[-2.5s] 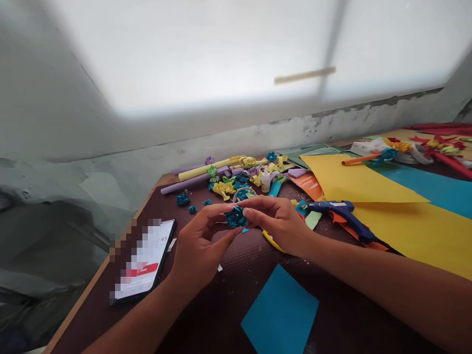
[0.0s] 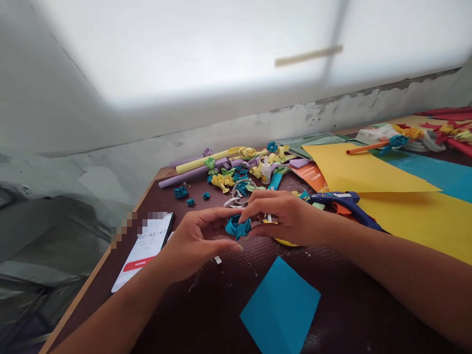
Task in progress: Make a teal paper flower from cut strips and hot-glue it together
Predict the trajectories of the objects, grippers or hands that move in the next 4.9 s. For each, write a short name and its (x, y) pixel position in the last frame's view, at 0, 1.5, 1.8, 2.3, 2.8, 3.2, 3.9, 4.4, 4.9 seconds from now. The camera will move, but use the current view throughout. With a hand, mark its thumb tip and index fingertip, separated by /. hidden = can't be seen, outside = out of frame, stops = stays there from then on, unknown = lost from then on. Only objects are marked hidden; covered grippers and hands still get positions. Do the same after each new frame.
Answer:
teal paper flower: (238, 227) (235, 214) (235, 213) (238, 211) (236, 212) (236, 218) (239, 218) stops
left hand: (245, 248)/(247, 212) (238, 218)/(241, 209) (234, 215)/(237, 209) (236, 219)/(232, 221) (233, 214)/(227, 204) (234, 219)/(232, 216) stops
right hand: (249, 237)/(240, 226) (244, 217)/(245, 218) (247, 219)/(242, 217) (247, 218)/(245, 219) (243, 218)/(235, 203) (243, 222)/(240, 216) (241, 223)/(238, 220) (241, 216)/(241, 221) (243, 229)/(239, 222)

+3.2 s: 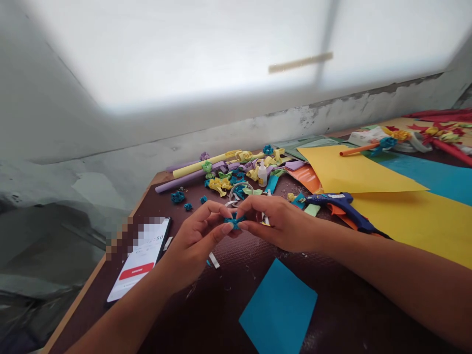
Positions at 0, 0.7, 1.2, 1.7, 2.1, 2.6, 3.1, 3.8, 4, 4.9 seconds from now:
left hand: (231, 223)/(230, 220) (232, 224)/(231, 221) (232, 224)/(232, 222) (230, 223)/(229, 222) (230, 226)/(230, 227) (232, 235)/(233, 232) (228, 240)/(235, 243) (238, 239)/(232, 213) (236, 242)/(227, 218) (231, 235)/(226, 223)
right hand: (240, 226)/(237, 220) (238, 227)/(236, 225) (239, 220)/(238, 225) (240, 233)/(236, 226) (242, 229)/(241, 228) (245, 231)/(239, 232) (245, 233)/(239, 232) (245, 230)/(241, 230) (243, 239)/(239, 219) (238, 222)/(233, 212)

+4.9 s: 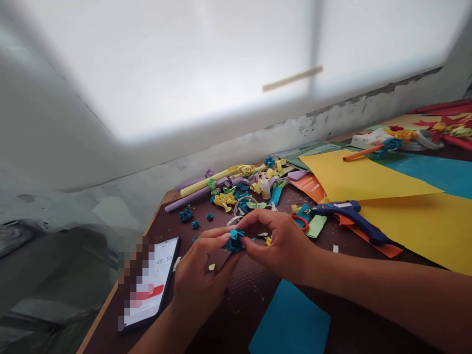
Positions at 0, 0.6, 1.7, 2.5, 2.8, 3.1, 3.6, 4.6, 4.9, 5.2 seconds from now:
left hand: (236, 253)/(229, 242) (242, 248)/(237, 241) (241, 239)/(238, 235) (240, 240)/(239, 239) (239, 238)/(238, 238) (243, 239)/(238, 232) (239, 236)/(237, 233) (252, 252)/(243, 220) (244, 244)/(240, 227) (240, 243)/(232, 224)
right hand: (240, 240)/(236, 230) (245, 234)/(240, 231) (244, 235)/(235, 225) (245, 236)/(236, 233) (244, 235)/(236, 233) (246, 232)/(236, 228) (241, 233)/(233, 225) (242, 232)/(238, 223) (242, 235)/(239, 221) (244, 219)/(240, 217)

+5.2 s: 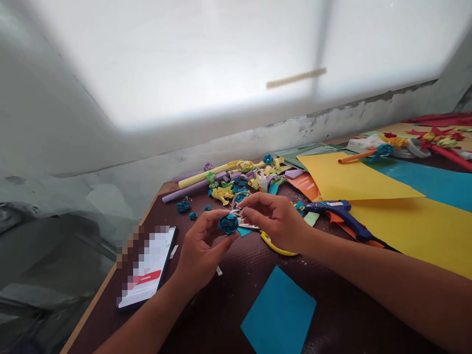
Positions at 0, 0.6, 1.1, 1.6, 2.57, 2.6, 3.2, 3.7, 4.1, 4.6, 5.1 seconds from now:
teal paper flower: (229, 224) (236, 230) (240, 237) (242, 239) (227, 234) (227, 233) (225, 237) (229, 232) (233, 230) (239, 228) (240, 231)
left hand: (238, 233)/(230, 215) (239, 239)/(213, 194) (245, 246)/(226, 199) (245, 252)/(238, 204) (234, 235)/(227, 212) (233, 235)/(226, 211) (230, 238)/(230, 216) (238, 235)/(236, 213) (235, 238)/(236, 209) (245, 233)/(245, 208) (237, 222)/(250, 219)
right hand: (243, 211)/(238, 209) (243, 229)/(228, 217) (246, 232)/(235, 235) (246, 233)/(242, 239) (237, 236)/(230, 219) (237, 237)/(230, 220) (235, 245)/(226, 232) (241, 230)/(234, 227) (238, 234)/(233, 224) (242, 224)/(239, 223) (247, 228)/(239, 226)

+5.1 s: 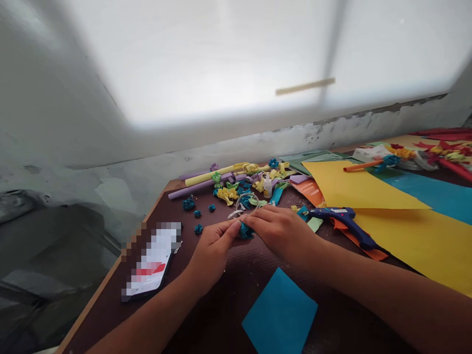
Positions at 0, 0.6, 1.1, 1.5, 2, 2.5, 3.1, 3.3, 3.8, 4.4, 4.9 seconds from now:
left hand: (244, 221)/(255, 219) (247, 225)/(256, 223) (249, 235)/(253, 222) (245, 241)/(251, 222) (250, 247)/(253, 223) (243, 235)/(242, 216) (246, 236)/(246, 216) (245, 237)/(247, 221) (246, 228)/(249, 213) (243, 229)/(248, 216) (250, 242)/(247, 213)
right hand: (252, 228)/(244, 225) (252, 229)/(245, 226) (253, 232)/(245, 233) (255, 234)/(245, 235) (259, 231)/(247, 240) (241, 229)/(245, 226) (246, 229)/(244, 235) (248, 228)/(245, 232) (251, 227)/(246, 231) (250, 228)/(247, 231) (250, 232)/(246, 235)

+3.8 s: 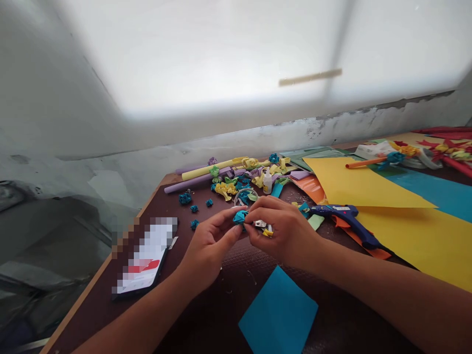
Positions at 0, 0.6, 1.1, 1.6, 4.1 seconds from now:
left hand: (245, 225)/(249, 209) (242, 227)/(248, 212) (249, 239)/(246, 209) (244, 230)/(243, 200) (244, 237)/(244, 215)
right hand: (250, 224)/(245, 228) (249, 225)/(246, 228) (249, 229)/(245, 232) (244, 230)/(242, 211) unknown

